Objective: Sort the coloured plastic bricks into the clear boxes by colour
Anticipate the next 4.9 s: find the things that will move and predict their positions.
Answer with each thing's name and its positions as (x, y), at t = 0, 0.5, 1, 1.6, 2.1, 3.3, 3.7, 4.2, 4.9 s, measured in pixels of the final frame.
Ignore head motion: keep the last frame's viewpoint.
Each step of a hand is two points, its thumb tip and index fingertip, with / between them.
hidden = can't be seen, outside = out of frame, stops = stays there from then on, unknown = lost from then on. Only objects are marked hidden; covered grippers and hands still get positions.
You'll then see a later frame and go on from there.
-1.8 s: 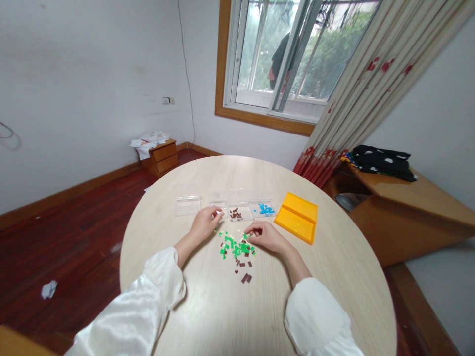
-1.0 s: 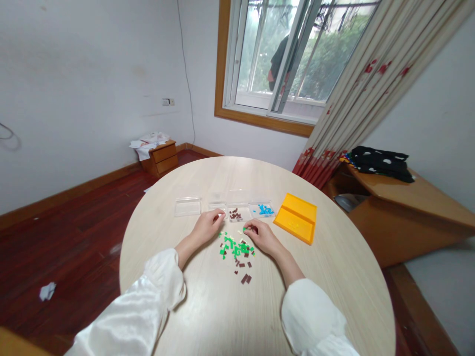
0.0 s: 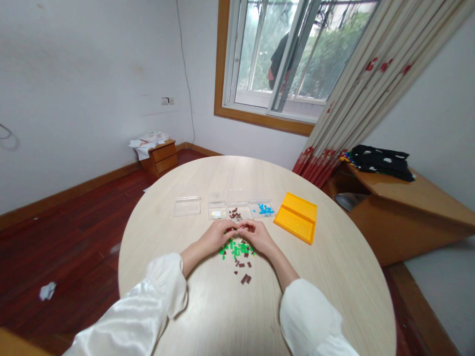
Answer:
left hand: (238, 232)/(242, 230) (233, 228)/(238, 227) (237, 232)/(240, 234) (237, 232)/(241, 233) (236, 231)/(239, 233) (219, 214)/(222, 214) (217, 211)/(217, 198) (242, 232)/(240, 231) (231, 224)/(233, 226)
right hand: (236, 230)/(235, 228) (239, 226)/(241, 224) (236, 229)/(242, 226) (237, 227)/(239, 226) (237, 227)/(236, 220) (237, 229)/(238, 221) (238, 228)/(238, 223) (239, 225)/(240, 217) (239, 224)/(239, 217)

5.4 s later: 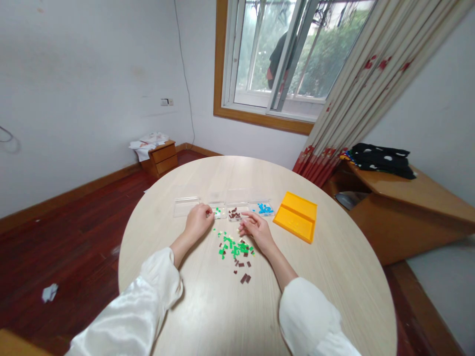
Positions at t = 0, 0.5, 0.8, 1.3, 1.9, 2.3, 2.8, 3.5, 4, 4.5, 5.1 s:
left hand: (211, 212)/(211, 216) (223, 219)/(219, 224) (222, 218)/(219, 224) (221, 219)/(218, 224) (221, 219)/(218, 225) (221, 219)/(218, 224) (221, 218)/(218, 224) (224, 233)/(227, 233) (223, 233)/(226, 236) (222, 231)/(226, 235) (219, 209)/(216, 210)
right hand: (243, 220)/(241, 214) (246, 239)/(249, 236) (254, 258)/(258, 245) (253, 256)/(257, 242) (258, 240)/(259, 238) (270, 216)/(269, 218) (301, 210)/(300, 207) (278, 213)/(275, 208) (277, 213)/(273, 210) stops

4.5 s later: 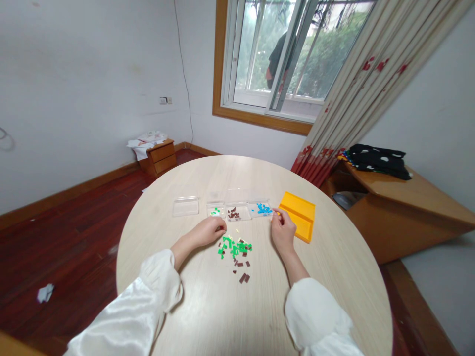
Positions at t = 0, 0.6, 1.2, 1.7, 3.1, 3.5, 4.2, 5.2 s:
left hand: (222, 231)/(225, 235) (218, 209)/(215, 210) (213, 206)/(211, 199) (219, 208)/(216, 202) (218, 210)/(215, 207) (221, 215)/(218, 213) (211, 214)/(214, 213) (207, 217)/(214, 220)

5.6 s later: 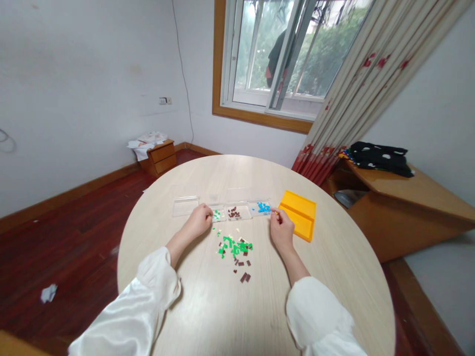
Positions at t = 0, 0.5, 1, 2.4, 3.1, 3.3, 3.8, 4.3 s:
small clear hinged box: (216, 209) (215, 208) (214, 209) (215, 207) (215, 204) (219, 201) (237, 215) (238, 215)
left hand: (208, 217)/(214, 218) (214, 221)/(215, 224) (213, 223)/(213, 226) (213, 221)/(213, 223) (212, 217)/(212, 220) (215, 215)/(215, 220) (230, 228)/(231, 231) (232, 227)/(231, 225)
right hand: (273, 213)/(269, 211) (273, 213)/(269, 211) (273, 213)/(269, 212) (273, 214)/(269, 212) (276, 213)/(272, 210) (265, 214)/(261, 210) (243, 218)/(242, 207) (245, 217)/(242, 210)

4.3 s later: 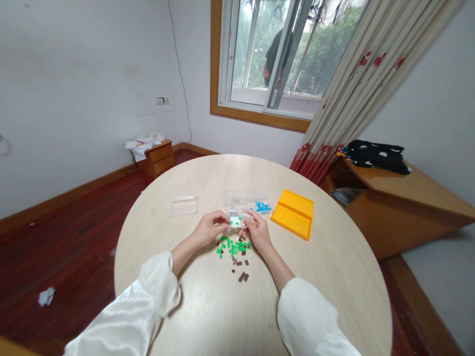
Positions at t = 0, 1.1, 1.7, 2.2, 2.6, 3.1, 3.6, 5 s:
right hand: (243, 217)/(240, 209) (247, 215)/(244, 207) (247, 220)/(241, 218) (247, 225)/(239, 221) (248, 224)/(239, 220) (250, 225)/(240, 223) (249, 224)/(239, 221) (247, 226)/(236, 221)

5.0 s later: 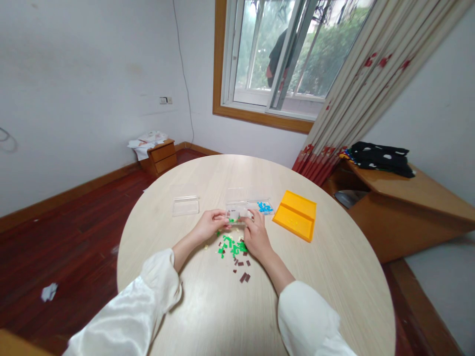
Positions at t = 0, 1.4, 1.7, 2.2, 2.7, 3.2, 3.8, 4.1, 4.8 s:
small clear hinged box: (237, 215) (237, 214) (236, 214) (222, 200) (215, 203) stops
left hand: (234, 222)/(231, 217) (232, 222)/(231, 217) (232, 222)/(231, 218) (217, 206)/(212, 200) (208, 208)/(205, 201) (206, 211)/(207, 204) (210, 217)/(214, 218) (211, 216)/(215, 216) (208, 230)/(217, 231)
right hand: (249, 226)/(237, 221) (247, 227)/(236, 223) (247, 228)/(238, 227) (252, 226)/(244, 221) (253, 226)/(244, 221) (250, 228)/(241, 226) (245, 231)/(235, 231) (238, 236)/(227, 242) (240, 235)/(225, 230)

